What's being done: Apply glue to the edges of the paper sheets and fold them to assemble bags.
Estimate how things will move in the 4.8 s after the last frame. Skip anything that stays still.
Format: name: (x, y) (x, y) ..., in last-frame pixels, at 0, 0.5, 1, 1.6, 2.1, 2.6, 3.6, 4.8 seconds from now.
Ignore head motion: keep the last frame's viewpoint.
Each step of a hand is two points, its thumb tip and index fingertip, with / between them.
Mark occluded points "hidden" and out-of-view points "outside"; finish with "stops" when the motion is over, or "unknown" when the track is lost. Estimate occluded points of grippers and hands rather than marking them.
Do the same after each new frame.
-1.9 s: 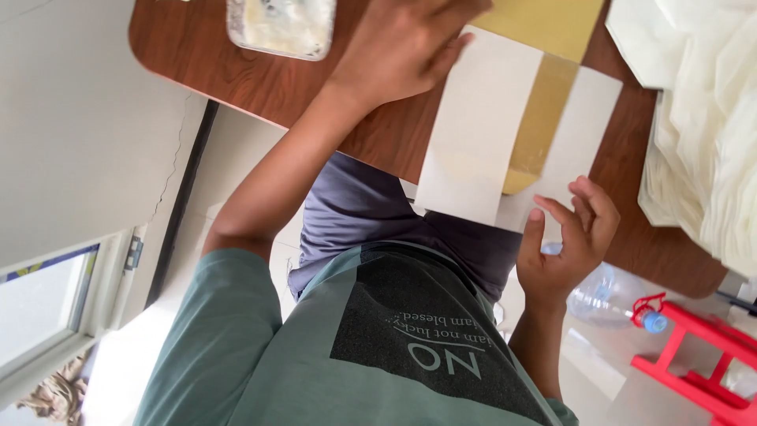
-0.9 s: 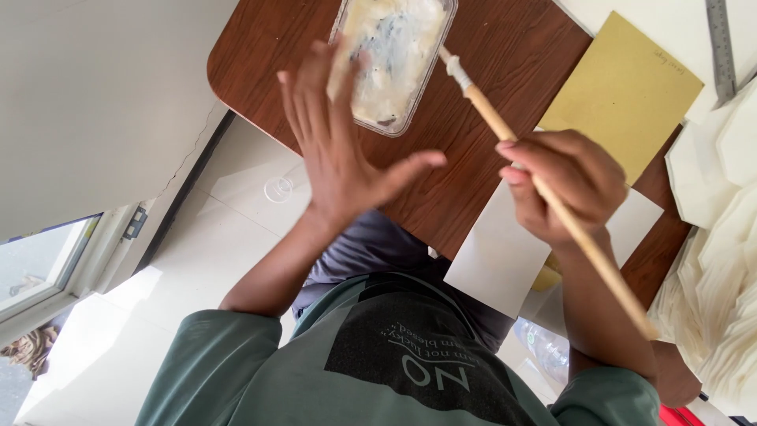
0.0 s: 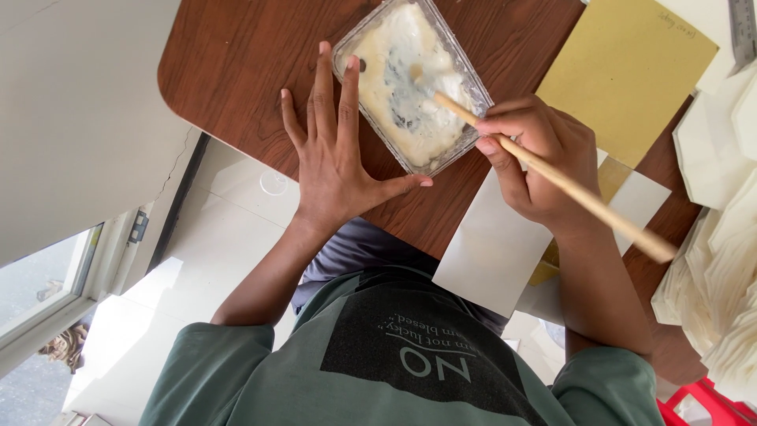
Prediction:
wooden-handled glue brush: (538, 163) (574, 162) (569, 155) (545, 199) (547, 193) (672, 190) outside (682, 328)
clear plastic glue container: (412, 85) (431, 97) (418, 102) (422, 114) (421, 120) (413, 99) (407, 76) (407, 76)
left hand: (439, 181)/(351, 63) (402, 183)/(380, 84) (359, 161)/(379, 82) (353, 163)/(380, 86) (399, 188)/(392, 98) (405, 203)/(383, 119) (527, 248)/(575, 186) (555, 245)/(588, 163)
right hand: (482, 135)/(484, 127) (500, 140)/(498, 134) (492, 139)/(489, 136) (488, 154)/(496, 154) (491, 157)/(493, 150) (714, 206)/(702, 175) outside (643, 270)/(630, 251)

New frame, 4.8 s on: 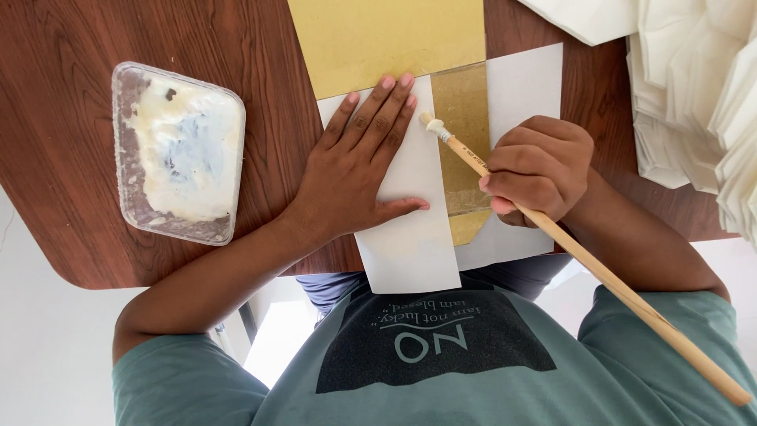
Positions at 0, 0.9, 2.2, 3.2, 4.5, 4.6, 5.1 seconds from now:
wooden-handled glue brush: (580, 252) (586, 124) (587, 149) (527, 231) (582, 170) (582, 184) (585, 189)
left hand: (439, 203)/(415, 96) (439, 207)/(411, 95) (438, 208)/(408, 96) (440, 211)/(405, 92) (438, 203)/(406, 91) (431, 186)/(405, 90) (412, 147)/(407, 84)
right hand: (501, 205)/(494, 180) (507, 132)/(500, 123) (518, 146)/(504, 137) (470, 201)/(469, 171) (533, 158)/(513, 130) (536, 166)/(515, 136) (515, 163)/(501, 143)

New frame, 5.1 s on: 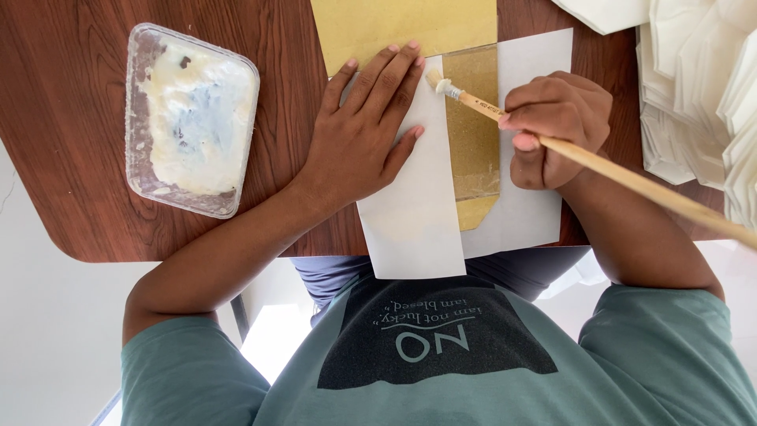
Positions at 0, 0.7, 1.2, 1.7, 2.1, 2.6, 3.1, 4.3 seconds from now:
wooden-handled glue brush: (594, 162) (599, 160) (598, 147) (598, 132) (600, 158) (599, 156) (597, 178) (593, 148)
left hand: (422, 124)/(420, 60) (423, 117)/(421, 64) (425, 116)/(418, 58) (424, 118)/(417, 60) (423, 117)/(417, 59) (446, 155)/(418, 59) (448, 163)/(419, 58) (448, 163)/(418, 60)
right hand: (525, 136)/(511, 119) (533, 134)/(517, 113) (531, 132)/(513, 116) (533, 123)/(515, 111) (517, 139)/(503, 123) (503, 147)/(505, 125) (481, 172)/(524, 136) (553, 143)/(544, 118)

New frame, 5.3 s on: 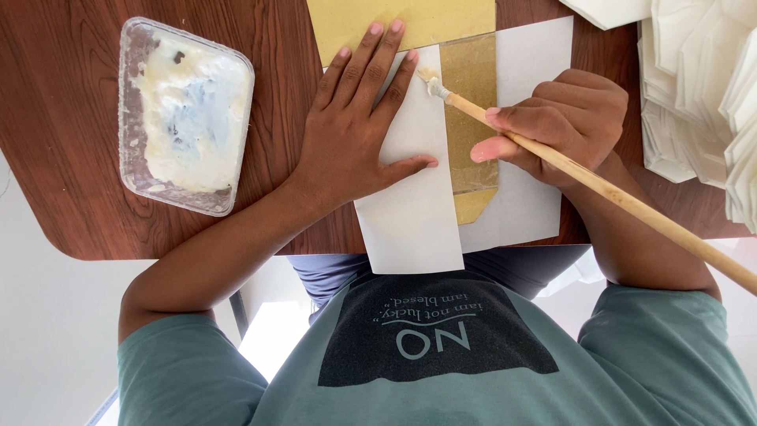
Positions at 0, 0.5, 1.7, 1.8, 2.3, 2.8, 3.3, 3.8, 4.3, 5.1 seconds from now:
wooden-handled glue brush: (591, 180) (596, 180) (601, 104) (595, 109) (585, 97) (571, 58) (585, 68) (607, 94) (635, 183) (639, 180)
clear plastic glue container: (186, 116) (186, 116) (186, 116) (186, 116) (186, 116) (186, 116) (186, 116) (186, 116) (186, 116) (241, 185)
left hand: (445, 162)/(416, 53) (444, 161)/(415, 54) (450, 176)/(414, 51) (449, 174)/(414, 49) (441, 162)/(411, 44) (441, 154)/(412, 42) (442, 151)/(413, 51) (450, 160)/(431, 53) (295, 204)/(159, 190) (302, 241)/(166, 262)
right hand: (473, 154)/(502, 115) (485, 175)/(527, 131) (529, 120)/(537, 102) (537, 122)/(538, 101) (562, 102)/(564, 87) (578, 71)/(573, 42) (552, 41)/(569, 36) (575, 57)/(571, 30) (603, 142)/(610, 120) (546, 158)/(550, 135)

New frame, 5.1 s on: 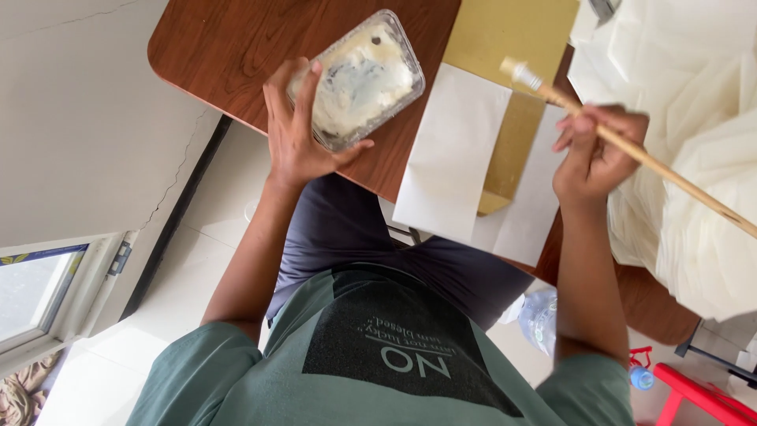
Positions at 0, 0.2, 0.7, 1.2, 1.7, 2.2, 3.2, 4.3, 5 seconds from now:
wooden-handled glue brush: (629, 148) (543, 179) (422, 156) (433, 150) (444, 148) (438, 154) (505, 66) (639, 168) (600, 142)
clear plastic glue container: (357, 82) (350, 78) (350, 81) (352, 78) (349, 76) (349, 75) (349, 62) (365, 31) (365, 31)
left hand: (376, 139)/(313, 65) (371, 128)/(313, 65) (363, 130)/(319, 69) (360, 125)/(315, 72) (360, 126)/(313, 74) (362, 125)/(313, 71) (368, 116)/(304, 36) (467, 177)/(477, 112) (476, 190)/(478, 113)
right hand: (583, 120)/(586, 113) (483, 139)/(488, 137) (389, 126)/(391, 115) (412, 109)/(406, 102) (411, 115)/(409, 109) (407, 116)/(407, 109) (462, 64)/(458, 73) (579, 150)/(556, 146) (559, 150)/(534, 156)

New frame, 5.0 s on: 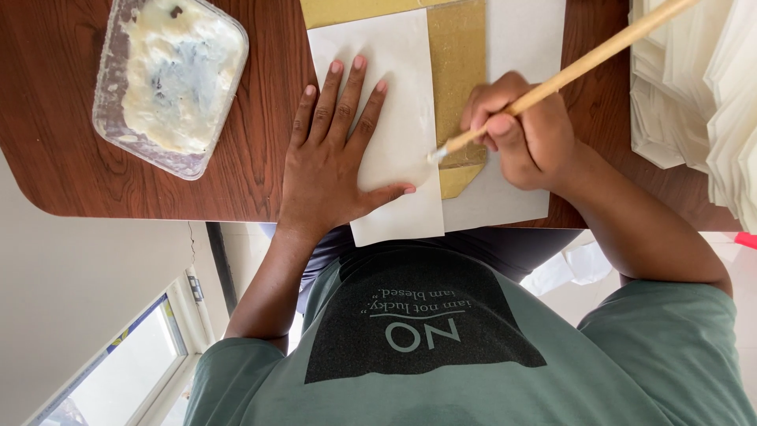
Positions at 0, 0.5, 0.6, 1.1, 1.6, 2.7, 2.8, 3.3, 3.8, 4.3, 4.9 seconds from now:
wooden-handled glue brush: (558, 80) (532, 247) (560, 243) (548, 217) (559, 87) (565, 70) (566, 67) (564, 228) (572, 76) (572, 172) (566, 160)
right hand: (494, 127)/(472, 127) (464, 195)/(471, 171) (467, 189)/(468, 177) (468, 153)/(469, 133) (493, 138)/(474, 140) (501, 115)/(476, 123) (491, 103)/(473, 111) (474, 168)/(472, 148) (479, 121)/(466, 129) (471, 112)/(470, 102) (504, 116)/(495, 80)

